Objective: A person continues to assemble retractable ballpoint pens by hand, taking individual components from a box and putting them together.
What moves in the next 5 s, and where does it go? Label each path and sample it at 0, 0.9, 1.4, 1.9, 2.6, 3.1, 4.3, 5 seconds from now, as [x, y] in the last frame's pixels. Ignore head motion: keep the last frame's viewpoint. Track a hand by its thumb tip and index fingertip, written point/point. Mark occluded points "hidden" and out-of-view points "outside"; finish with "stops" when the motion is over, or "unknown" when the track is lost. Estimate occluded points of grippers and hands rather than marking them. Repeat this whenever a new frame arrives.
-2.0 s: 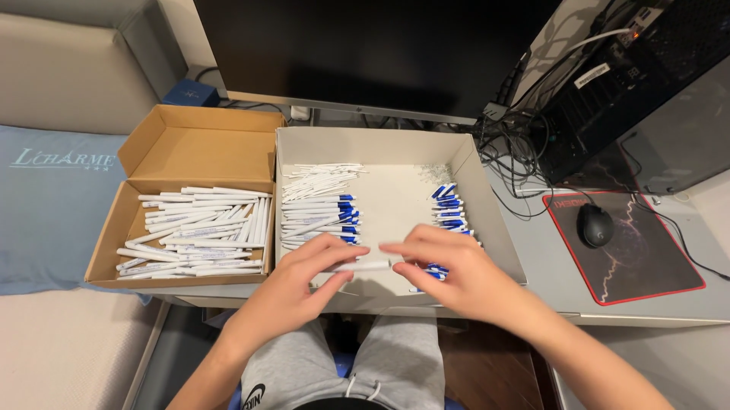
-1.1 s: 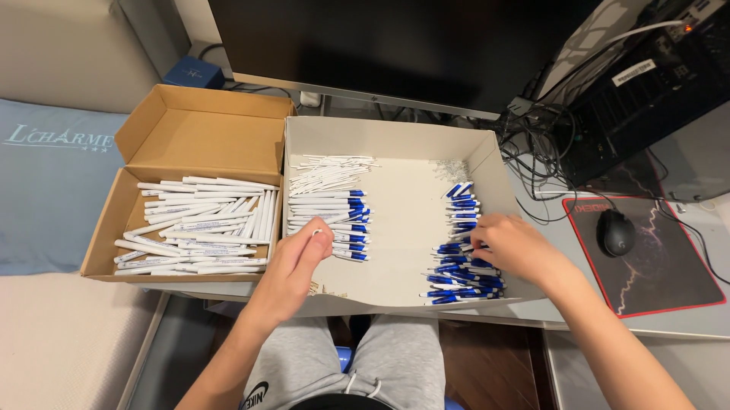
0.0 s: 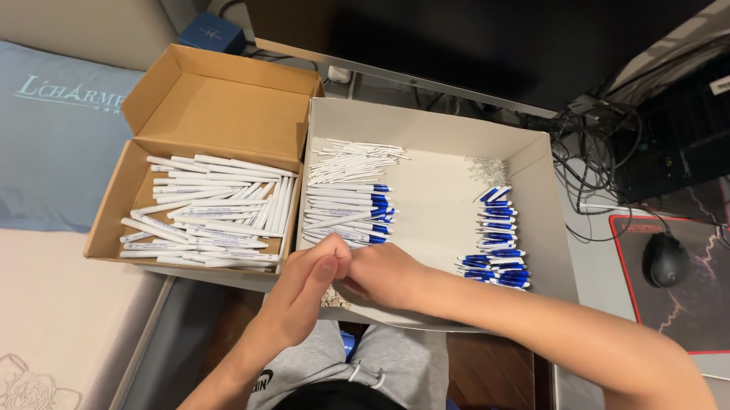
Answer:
white pen barrel: hidden hidden hidden [393, 214] [390, 225] [376, 187] [388, 192] [406, 198]
blue pen top with white clip: hidden [396, 245] [454, 232] [454, 228] [453, 232] [478, 209] [448, 208] [447, 212]
left hand: [332, 252]/[330, 281] [337, 243]/[352, 260] [414, 222]/[403, 242] [407, 233]/[407, 219] [413, 236]/[420, 237] [397, 195]/[405, 200] [408, 193]/[402, 212] [412, 200]/[397, 223]
right hand: [348, 278]/[355, 280] [390, 255]/[385, 249] [435, 232]/[426, 224] [435, 229]/[424, 226] [433, 230]/[418, 228] [476, 214]/[448, 179] [444, 218]/[432, 199] [443, 221]/[434, 198]

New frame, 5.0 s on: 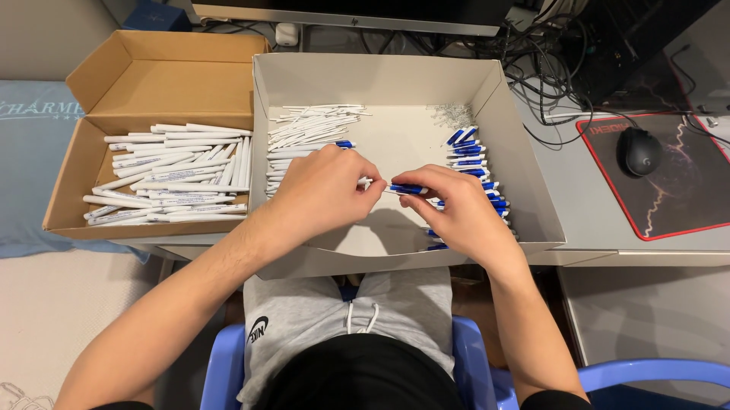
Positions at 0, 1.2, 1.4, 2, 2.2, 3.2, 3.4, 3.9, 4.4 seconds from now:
white pen barrel: [364, 182] hidden hidden hidden [355, 201] [360, 200] stops
blue pen top with white clip: [407, 189] [403, 181] [405, 197] [404, 187] [407, 192] [398, 193] [395, 196] [392, 198] [397, 193]
left hand: [370, 182]/[361, 207] [349, 222]/[354, 185] [358, 247]/[348, 222] [329, 217]/[358, 162] [344, 206]/[359, 164] [359, 207]/[371, 192] [360, 208]/[370, 187] [361, 210]/[370, 192] [363, 206]/[375, 193]
right hand: [406, 199]/[392, 178] [410, 186]/[396, 184] [412, 199]/[398, 205] [411, 196]/[392, 180] [418, 199]/[404, 174] [407, 199]/[392, 183] [404, 199]/[387, 183] [402, 198]/[383, 195] [404, 203]/[391, 183]

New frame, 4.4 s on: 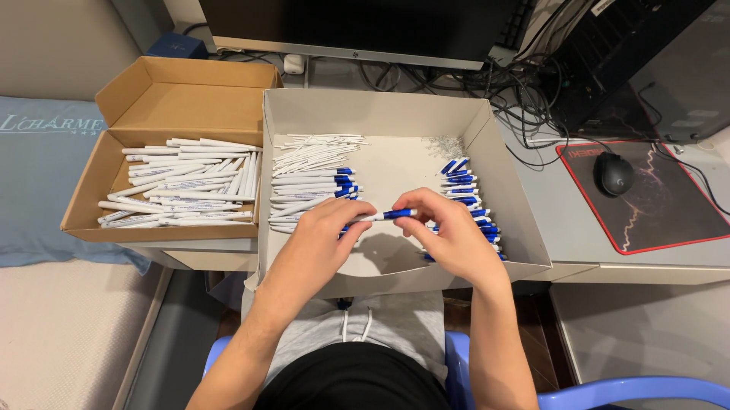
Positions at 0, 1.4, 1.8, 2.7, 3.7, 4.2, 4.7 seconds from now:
white pen barrel: [365, 218] [365, 219] [369, 220] [365, 221] [368, 200] [371, 198] [368, 186]
blue pen top with white clip: [398, 213] [398, 212] [398, 214] [398, 220] [408, 200] [401, 192] [392, 172]
left hand: [366, 224]/[378, 212] [362, 227]/[372, 214] [362, 228]/[371, 217] [364, 228]/[372, 214] [370, 207]/[378, 192] [371, 205]/[375, 199] [360, 197]/[368, 194]
right hand: [404, 223]/[392, 204] [399, 217]/[387, 203] [402, 213]/[397, 229] [402, 208]/[400, 238] [419, 187]/[423, 233] [413, 189]/[406, 211] [405, 172]/[393, 164]

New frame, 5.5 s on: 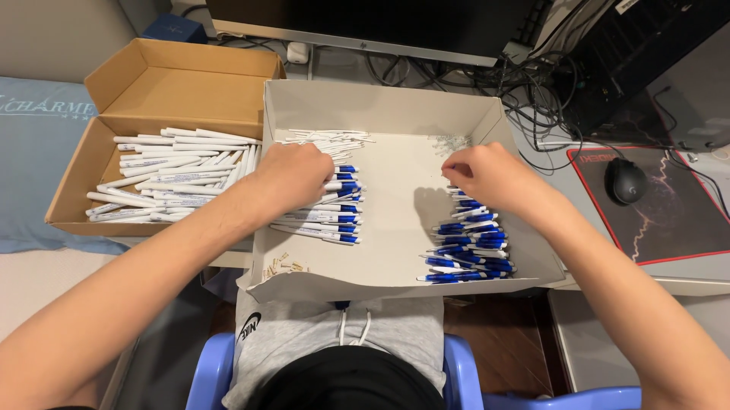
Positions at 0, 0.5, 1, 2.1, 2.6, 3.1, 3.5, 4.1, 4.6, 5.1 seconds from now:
thin white ink refill: hidden hidden hidden [390, 129] [439, 184] hidden hidden hidden hidden hidden
left hand: [315, 189]/[319, 182] [305, 195]/[310, 190] [294, 281]/[294, 281] [276, 263]/[295, 280] [311, 269]/[311, 265] [301, 286]/[303, 285] [306, 305]/[299, 294] [310, 314]/[301, 301] [346, 209]/[343, 212] [364, 201]/[362, 203]
right hand: [452, 176]/[445, 172] [425, 164]/[421, 169] [347, 169]/[342, 166] [431, 121]/[422, 128] [476, 173]/[466, 169] [504, 149]/[484, 143] [454, 159]/[458, 162] [448, 165]/[453, 164] [445, 165]/[453, 164] [468, 158]/[465, 157]

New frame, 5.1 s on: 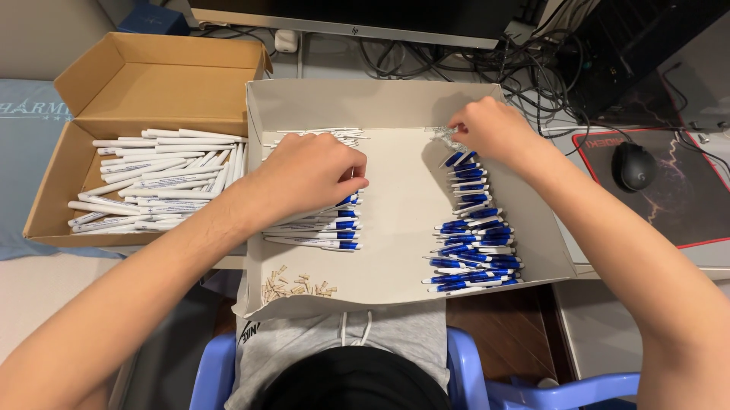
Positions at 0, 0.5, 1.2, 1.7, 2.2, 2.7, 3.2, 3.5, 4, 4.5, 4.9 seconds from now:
thin white ink refill: hidden hidden [447, 132] [439, 133] [449, 136] [446, 136] [436, 153] [430, 164] [421, 180] [417, 194] [445, 178]
small silver spring: hidden hidden [406, 141] [405, 143] [404, 137] [404, 136] [395, 153] [389, 163] [379, 180] [387, 195] [407, 174]
left hand: [354, 181]/[352, 184] [351, 182]/[352, 182] [407, 165]/[409, 138] [388, 157]/[400, 129] [391, 145]/[396, 136] [405, 152]/[405, 131] [371, 138]/[375, 131] [356, 153]/[363, 140] [359, 184]/[373, 180] [371, 197]/[382, 198] [250, 125]/[246, 114]
right hand: [460, 137]/[457, 135] [463, 121]/[455, 122] [416, 147]/[403, 134] [416, 144]/[398, 126] [417, 148]/[415, 138] [417, 140]/[408, 146] [461, 131]/[457, 127] [465, 120]/[454, 118] [428, 179]/[414, 183] [403, 199]/[384, 187] [422, 180]/[423, 182]

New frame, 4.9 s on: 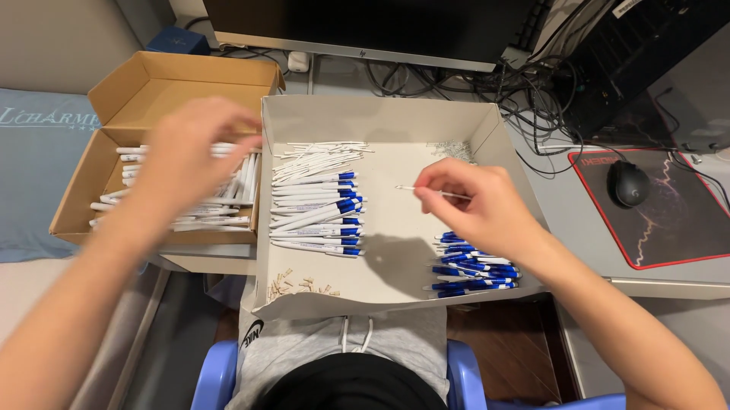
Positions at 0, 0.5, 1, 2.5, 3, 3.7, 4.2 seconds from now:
thin white ink refill: [440, 192] [445, 191] [458, 185] hidden hidden hidden hidden
small silver spring: [405, 188] [416, 183] [431, 176] hidden hidden hidden hidden
white pen barrel: hidden [202, 190] [184, 113] [344, 215] [316, 198] [301, 203] [303, 205]
blue pen top with white clip: hidden hidden hidden hidden [474, 211] [408, 231] hidden
left hand: [260, 140]/[258, 130] [209, 197]/[220, 202] [199, 131]/[187, 117] [341, 229]/[346, 220] [321, 216]/[321, 213] [305, 226]/[305, 222] [309, 231]/[303, 227]
right hand: [419, 194]/[419, 195] [431, 194]/[434, 194] [446, 188]/[450, 186] [417, 188]/[403, 166] [475, 214]/[474, 219] [410, 241]/[408, 241] [341, 286]/[336, 285]

